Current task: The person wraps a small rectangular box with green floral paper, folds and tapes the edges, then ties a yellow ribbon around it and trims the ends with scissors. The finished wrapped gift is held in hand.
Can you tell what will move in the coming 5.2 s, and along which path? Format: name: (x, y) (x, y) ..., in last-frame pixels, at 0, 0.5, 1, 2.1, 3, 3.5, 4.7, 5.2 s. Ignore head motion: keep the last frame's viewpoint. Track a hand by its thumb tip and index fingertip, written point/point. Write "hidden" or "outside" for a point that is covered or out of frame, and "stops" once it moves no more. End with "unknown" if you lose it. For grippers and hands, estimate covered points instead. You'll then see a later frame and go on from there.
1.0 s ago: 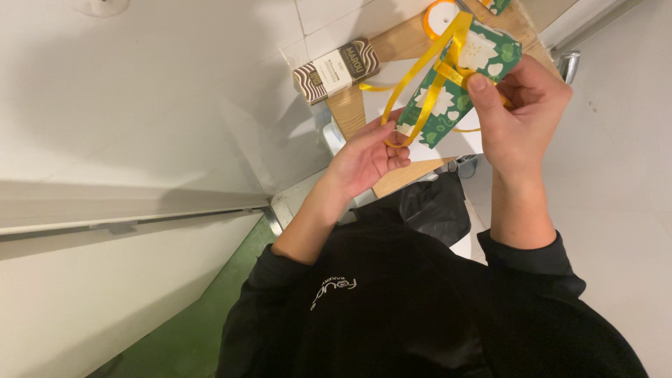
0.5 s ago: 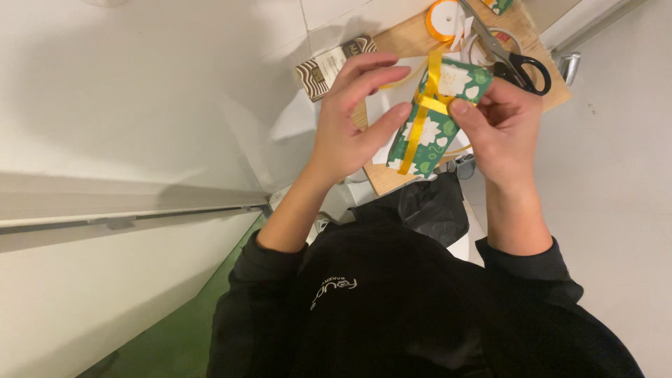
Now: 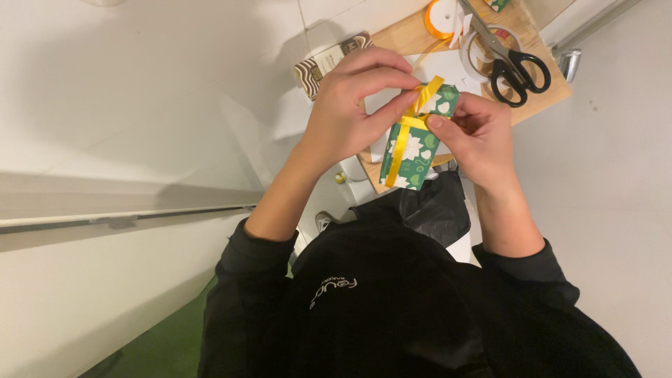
green floral wrapped box: (418, 136) (400, 162) (405, 157) (406, 125) stops
yellow ribbon length: (412, 120) (395, 125) (391, 124) (405, 109) (403, 111) (403, 109) (426, 86) (407, 87)
left hand: (411, 99)/(413, 81) (402, 30)/(398, 27) (374, 27)/(366, 27) (402, 84)/(400, 83) (399, 83)/(395, 84) (402, 85)/(398, 82) (426, 101)/(415, 94) (406, 94)/(401, 90)
right hand: (430, 119)/(427, 110) (409, 142)/(407, 141) (414, 134)/(407, 131) (437, 101)/(436, 107) (436, 94)/(428, 95) (432, 83)/(432, 89) (440, 85)/(438, 93) (445, 76)/(437, 89)

